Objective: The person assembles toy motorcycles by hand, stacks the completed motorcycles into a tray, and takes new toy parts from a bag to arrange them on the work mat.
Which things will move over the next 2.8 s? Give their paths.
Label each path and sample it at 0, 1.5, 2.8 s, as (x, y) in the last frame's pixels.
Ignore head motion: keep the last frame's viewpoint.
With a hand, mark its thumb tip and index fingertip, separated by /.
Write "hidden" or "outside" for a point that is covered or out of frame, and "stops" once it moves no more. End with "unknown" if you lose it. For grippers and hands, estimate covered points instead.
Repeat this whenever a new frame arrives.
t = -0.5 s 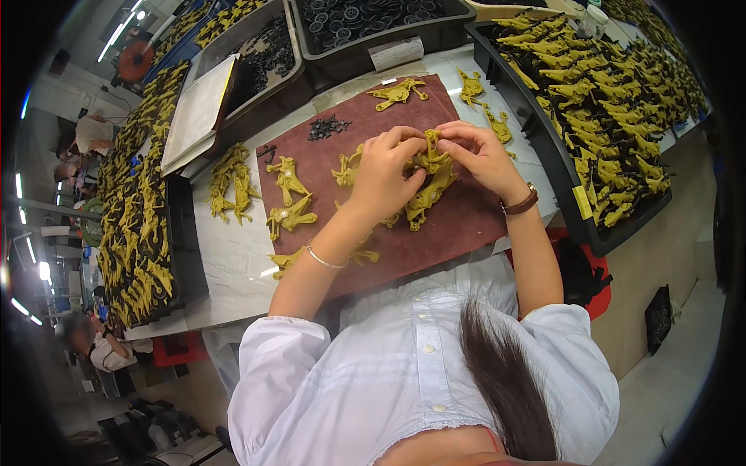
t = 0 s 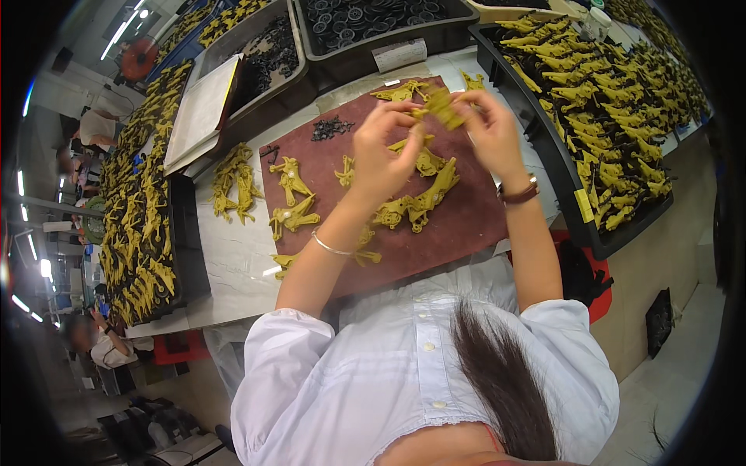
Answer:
yellow plastic toy motorcycle frame part: (441, 107) (427, 120) (422, 128)
yellow plastic toy motorcycle frame part: (424, 158) (437, 179) (444, 172)
yellow plastic toy motorcycle frame part: (434, 193) (434, 193) (448, 202)
left hand: (418, 127)/(414, 126) (415, 135)/(419, 116) (361, 167)/(358, 141)
right hand: (468, 106)/(462, 100) (438, 175)/(433, 169) (470, 211)/(464, 184)

